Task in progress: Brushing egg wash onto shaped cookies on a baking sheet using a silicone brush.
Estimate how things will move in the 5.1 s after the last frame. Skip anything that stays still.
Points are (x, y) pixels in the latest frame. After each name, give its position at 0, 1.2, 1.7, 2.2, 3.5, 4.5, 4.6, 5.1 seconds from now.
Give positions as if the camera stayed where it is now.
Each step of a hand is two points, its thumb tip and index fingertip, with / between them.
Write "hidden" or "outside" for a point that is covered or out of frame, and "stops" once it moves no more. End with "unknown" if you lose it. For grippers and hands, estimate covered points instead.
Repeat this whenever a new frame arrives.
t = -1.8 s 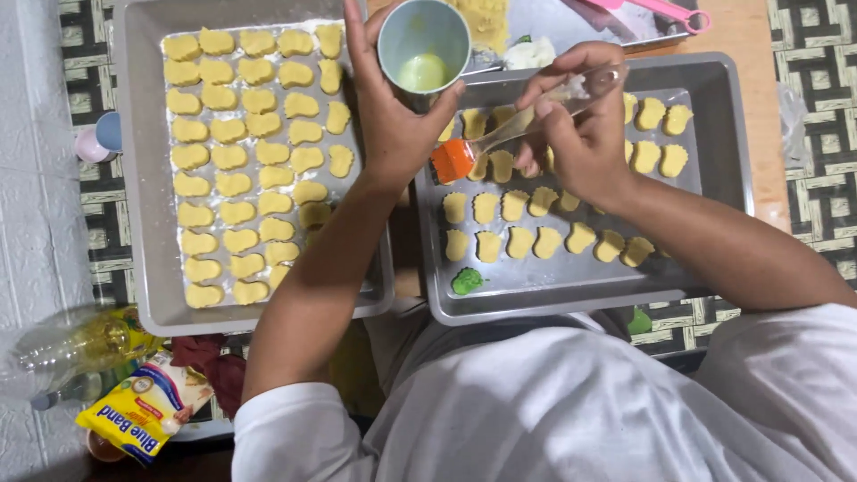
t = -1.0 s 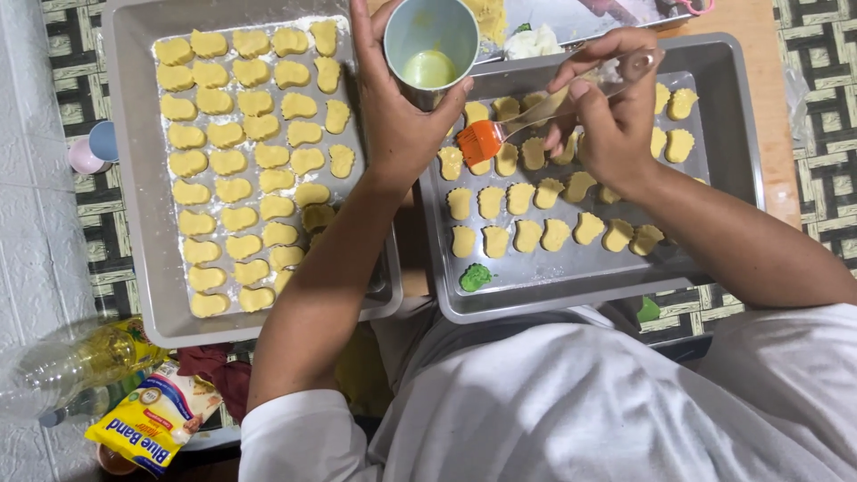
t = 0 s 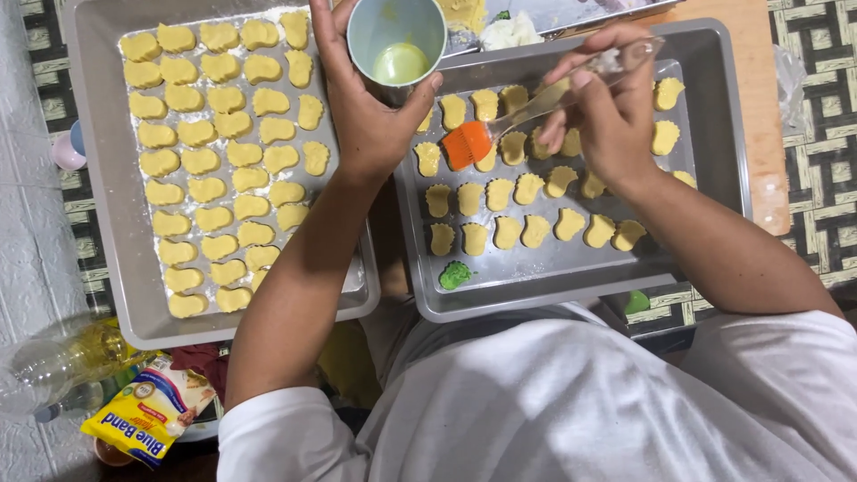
light blue plastic cup: (396, 43) (402, 45) (401, 44) (415, 50) (482, 119) (447, 79) (443, 76) (414, 56)
orange silicone brush with clear handle: (542, 103) (534, 105) (555, 99) (562, 98) (554, 129) (632, 53) (627, 52) (570, 87)
left hand: (434, 71)/outside (439, 75)/outside (438, 75)/outside (447, 80)/outside (493, 152)/(453, 58) (465, 116)/(385, 19) (463, 111)/(376, 13) (443, 88)/outside
right hand: (574, 71)/(588, 50) (585, 66)/(581, 65) (603, 55)/(601, 54) (609, 38)/(600, 37) (601, 152)/(592, 163) (730, 20)/outside (736, 17)/outside (607, 37)/(614, 21)

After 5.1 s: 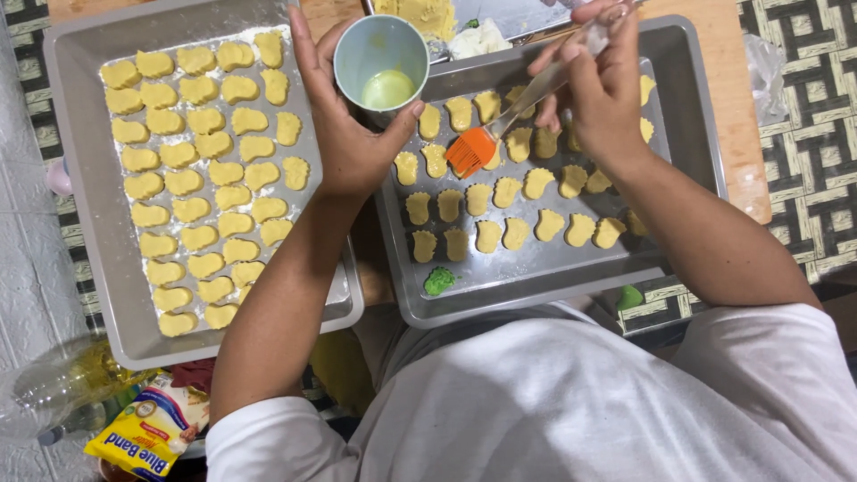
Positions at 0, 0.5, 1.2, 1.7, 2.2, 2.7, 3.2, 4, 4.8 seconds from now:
orange silicone brush with clear handle: (538, 88) (536, 92) (544, 82) (537, 90) (543, 82) (560, 73) (554, 85) (561, 81) (565, 76)
left hand: (414, 97)/(289, 16) (417, 94)/(292, 19) (416, 97)/(294, 21) (417, 99)/(294, 22) (416, 103)/(295, 21) (416, 102)/(296, 21) (417, 102)/(299, 20) (419, 104)/(311, 18) (418, 104)/(316, 17)
right hand: (570, 38)/(575, 22) (565, 45)/(569, 26) (587, 24)/(594, 12) (562, 42)/(568, 26) (575, 34)/(581, 11) (602, 17)/(609, 2) (591, 29)/(595, 6) (594, 21)/(599, 0) (601, 21)/(608, 4)

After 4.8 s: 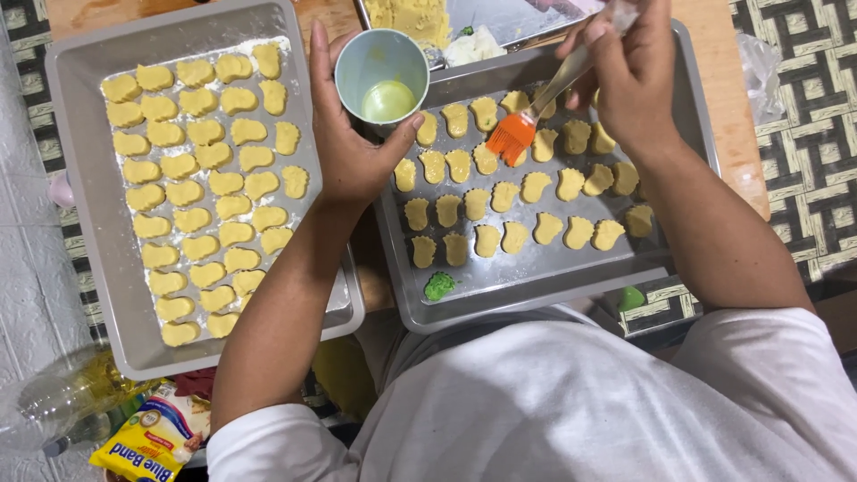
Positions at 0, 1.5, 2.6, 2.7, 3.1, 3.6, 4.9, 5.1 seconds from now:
light blue plastic cup: (382, 80) (399, 88) (400, 87) (401, 88) (400, 86) (399, 87) (444, 123) (445, 122)
orange silicone brush with clear handle: (562, 78) (576, 73) (580, 74) (588, 63) (594, 60) (600, 55) (529, 196) (572, 190)
left hand: (416, 109)/(314, 26) (428, 123)/(342, 32) (427, 123)/(345, 32) (428, 123)/(346, 33) (427, 122)/(345, 30) (425, 123)/(344, 31) (451, 158)/(409, 72) (459, 160)/(413, 71)
right hand: (597, 22)/(603, 6) (604, 27)/(601, 8) (600, 24)/(596, 21) (622, 14)/(609, 12) (630, 8)/(623, 4) outside/(619, 6) (567, 214)/(578, 221) (623, 227)/(655, 217)

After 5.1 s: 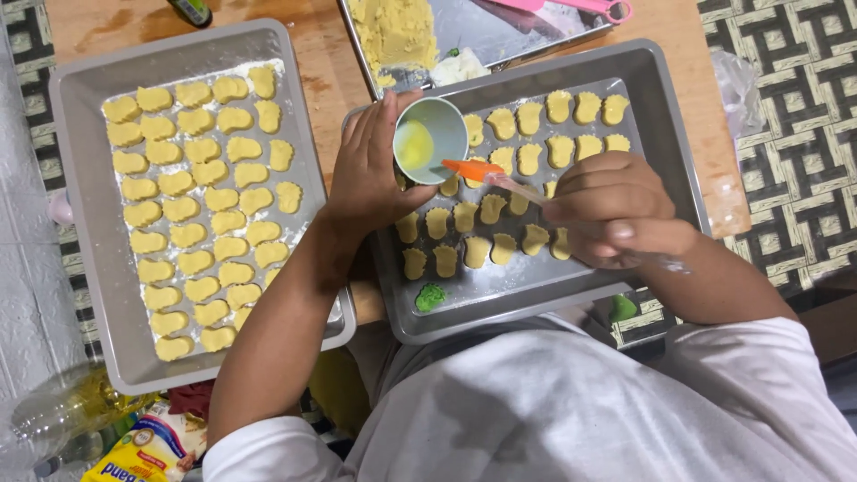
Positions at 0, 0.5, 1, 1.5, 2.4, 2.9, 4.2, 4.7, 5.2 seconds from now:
light blue plastic cup: (430, 141) (443, 160) (440, 156) (428, 141) (422, 141) (424, 141) (422, 141) (426, 145) (439, 165)
orange silicone brush with clear handle: (542, 202) (476, 187) (535, 153) (660, 71) (643, 80) (641, 76) (679, 81) (680, 138) (460, 203)
left hand: (446, 176)/(397, 94) (457, 185)/(430, 118) (453, 187)/(411, 111) (443, 176)/(376, 92) (438, 172)/(371, 93) (442, 171)/(373, 92) (435, 168)/(376, 92) (441, 181)/(400, 92) (461, 191)/(416, 123)
right hand: (590, 236)/(617, 227) (483, 199)/(475, 211) (575, 177)/(577, 165) (731, 7)/outside (691, 21)/(694, 19) (688, 15)/(678, 19) (724, 17)/(691, 58) (779, 164)/outside (471, 229)/(473, 242)

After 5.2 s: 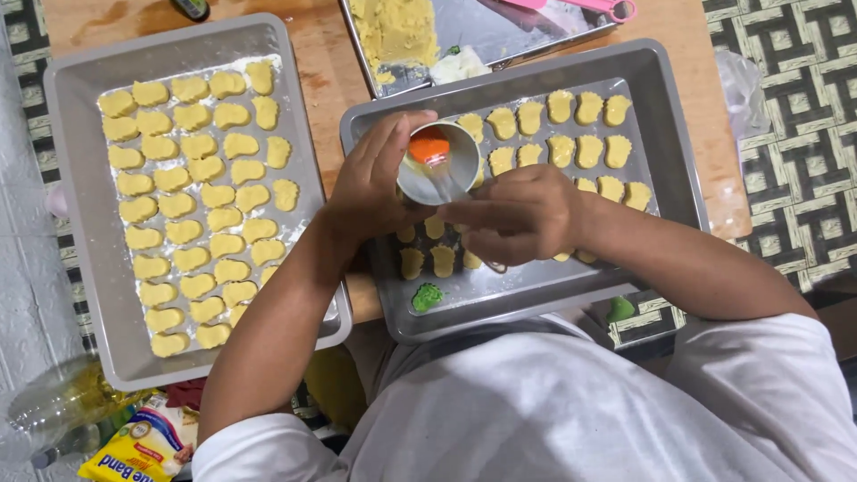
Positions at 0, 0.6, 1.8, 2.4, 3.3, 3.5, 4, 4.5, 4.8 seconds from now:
light blue plastic cup: (438, 163) (436, 154) (426, 148) (429, 148) (428, 149) (429, 146) (430, 147) (415, 132) (431, 149)
orange silicone brush with clear handle: (458, 204) (630, 127) (699, 172) (738, 169) (711, 170) (742, 166) (695, 210) (714, 213) (492, 237)
left hand: (460, 190)/(415, 121) (444, 182)/(424, 111) (441, 177)/(387, 92) (442, 175)/(388, 95) (443, 175)/(387, 101) (444, 173)/(389, 93) (445, 176)/(388, 96) (433, 165)/(390, 84) (443, 185)/(412, 108)
right hand: (469, 230)/(471, 243) (699, 123)/(743, 112) (751, 166)/(757, 159) (805, 165)/(810, 161) (758, 172)/(769, 171) (795, 176)/(812, 174) (705, 221)/(690, 220) (729, 243)/(752, 233) (517, 269)/(525, 275)

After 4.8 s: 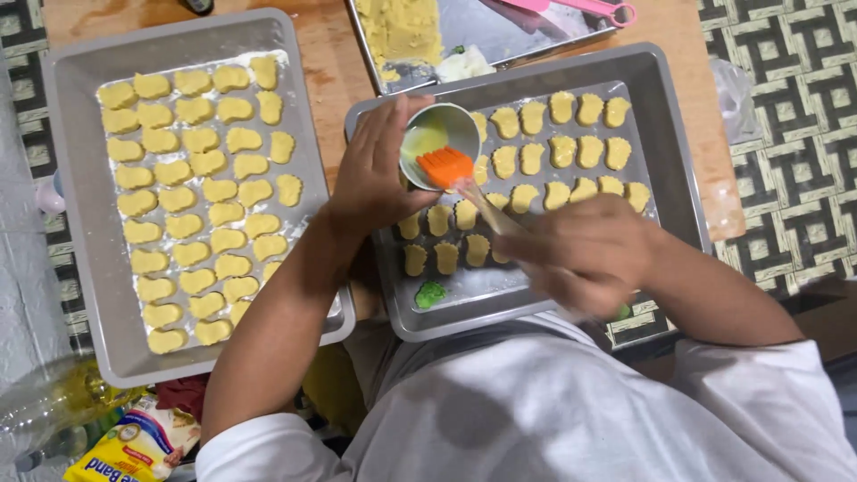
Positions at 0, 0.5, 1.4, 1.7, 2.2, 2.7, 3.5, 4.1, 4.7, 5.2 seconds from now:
light blue plastic cup: (439, 146) (442, 155) (439, 155) (436, 143) (422, 124) (407, 113) (373, 100) stops
orange silicone brush with clear handle: (506, 230) (464, 202) (478, 191) (582, 132) (592, 109) (579, 105) (474, 171) (476, 174) (469, 176) (473, 182)
left hand: (449, 183)/(423, 105) (458, 170)/(433, 118) (462, 170)/(423, 111) (462, 175)/(399, 94) (454, 159)/(369, 71) (442, 146)/(353, 62) (415, 120)/(319, 63) (416, 120)/(325, 63) stops
right hand: (532, 261)/(539, 268) (486, 235)/(485, 250) (509, 229)/(506, 237) (663, 110)/(683, 103) (681, 87)/(698, 82) (666, 98)/(689, 91) (512, 139)/(514, 127) (513, 139)/(521, 128) (495, 140)/(505, 128) (502, 145)/(509, 134)

